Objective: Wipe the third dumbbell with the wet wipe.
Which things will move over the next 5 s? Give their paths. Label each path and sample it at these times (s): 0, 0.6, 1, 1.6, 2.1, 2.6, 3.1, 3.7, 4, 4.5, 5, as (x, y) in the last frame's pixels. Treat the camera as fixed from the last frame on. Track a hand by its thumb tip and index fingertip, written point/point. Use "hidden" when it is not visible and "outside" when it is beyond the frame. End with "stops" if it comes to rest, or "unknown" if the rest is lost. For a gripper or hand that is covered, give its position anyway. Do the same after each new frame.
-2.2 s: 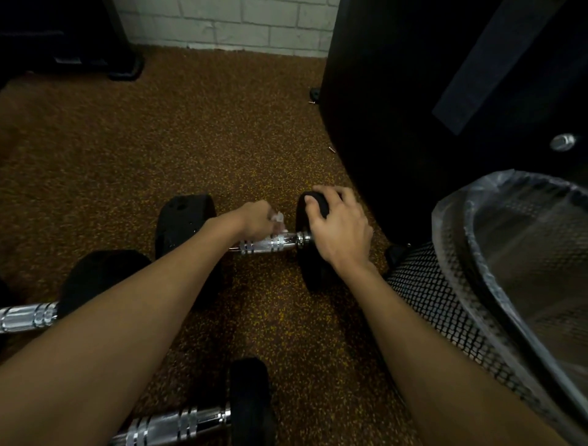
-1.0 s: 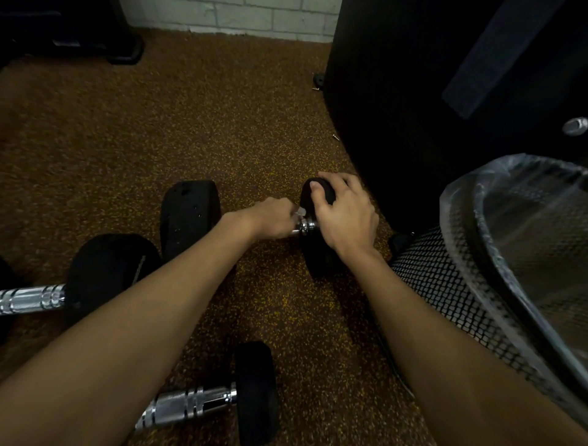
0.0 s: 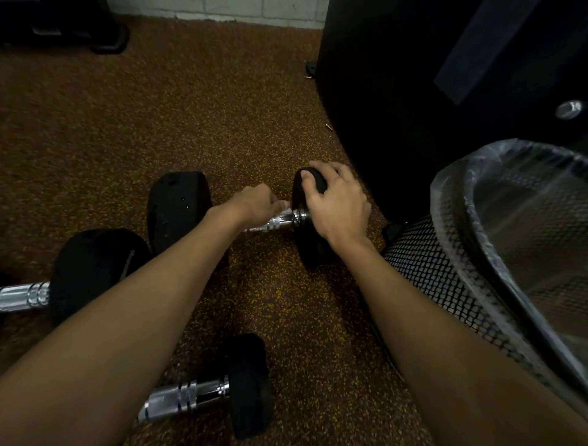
white wet wipe: (284, 211) (280, 216) (290, 211) (287, 210) (284, 208) (284, 209) (283, 211) (291, 236) (286, 243) (291, 236) (285, 249)
left hand: (290, 203)/(279, 213) (291, 224)/(291, 215) (304, 218)/(289, 216) (298, 212)/(291, 221) (293, 200)/(279, 213) (287, 221)/(292, 205) (278, 239)/(300, 201) (279, 235)/(296, 218) (288, 254)/(291, 230) (289, 248)/(295, 228) (278, 254)/(290, 233)

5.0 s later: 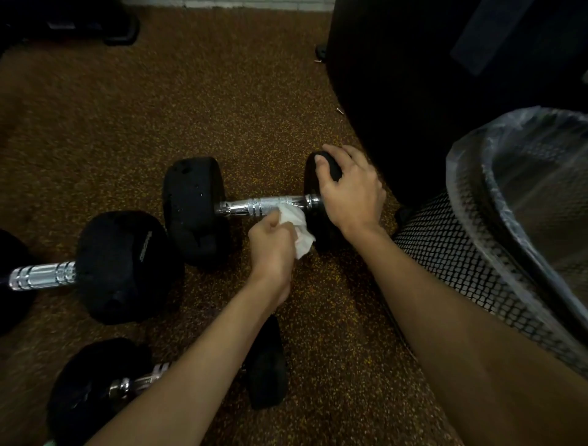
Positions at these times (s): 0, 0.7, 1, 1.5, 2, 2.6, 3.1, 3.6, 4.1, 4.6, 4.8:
white wet wipe: (297, 229) (304, 191) (311, 196) (305, 200) (303, 205) (264, 139) (273, 168) (258, 210) (254, 203) (236, 197) (252, 206)
left hand: (290, 234)/(302, 213) (292, 187)/(298, 170) (311, 204)/(304, 201) (302, 208)/(303, 187) (282, 202)/(298, 194) (262, 139)/(256, 125) (203, 146)/(187, 129) (195, 162)/(191, 150) stops
right hand: (322, 155)/(328, 143) (321, 155)/(328, 143) (321, 155)/(329, 143) (321, 156)/(328, 142) (322, 154)/(328, 142) (284, 119)/(290, 121) (280, 155)/(268, 151) (256, 186)/(247, 189) (257, 187)/(244, 182) (234, 189)/(228, 192) (234, 189)/(227, 191)

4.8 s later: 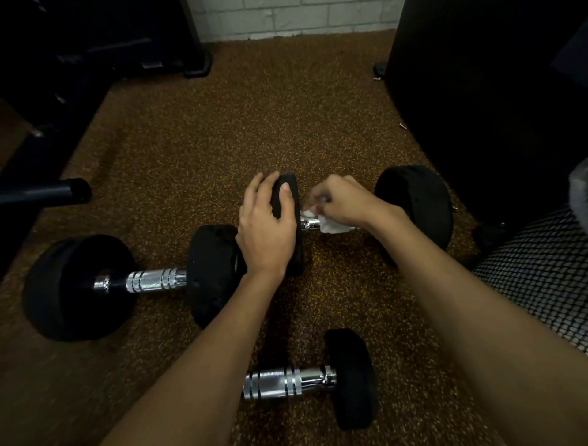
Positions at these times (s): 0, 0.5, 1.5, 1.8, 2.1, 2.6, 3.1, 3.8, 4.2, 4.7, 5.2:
white wet wipe: (329, 223) (318, 218) (323, 237) (327, 231) (327, 238) (318, 238) (323, 255) (320, 229) (314, 223) (316, 221) (319, 226)
right hand: (313, 206)/(304, 208) (307, 210)/(299, 213) (325, 221)/(308, 210) (328, 218)/(316, 205) (329, 237)/(320, 224) (323, 236)/(317, 222) (330, 250)/(325, 242) (320, 250)/(316, 230) (314, 240)/(309, 219) (304, 221)/(308, 218) (311, 223)/(309, 218)

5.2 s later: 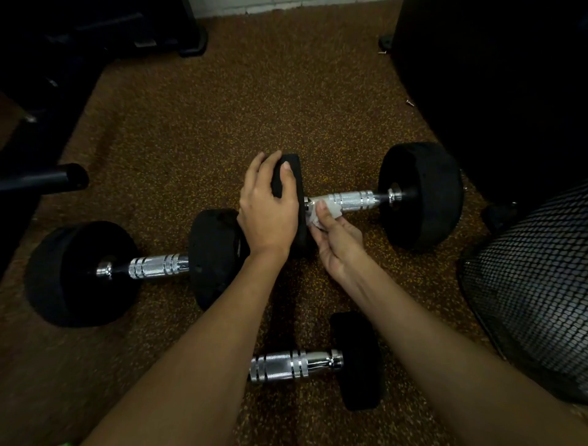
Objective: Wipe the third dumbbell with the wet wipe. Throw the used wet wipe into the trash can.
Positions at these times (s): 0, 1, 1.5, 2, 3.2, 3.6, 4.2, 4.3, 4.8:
white wet wipe: (323, 209) (328, 202) (335, 192) (330, 192) (370, 187) (325, 193) (344, 232) (362, 212) outside
left hand: (283, 166)/(280, 152) (285, 168)/(279, 153) (285, 169)/(278, 155) (284, 169)/(278, 154) (284, 168)/(279, 154) (283, 166)/(278, 152) (290, 168)/(277, 145) (294, 155)/(291, 131) outside
right hand: (315, 205)/(313, 201) (343, 214)/(324, 191) (343, 194)/(336, 191) (332, 185)/(334, 195) (369, 212)/(377, 180) (335, 215)/(328, 182) (352, 238)/(344, 225) (369, 211)/(362, 202) outside

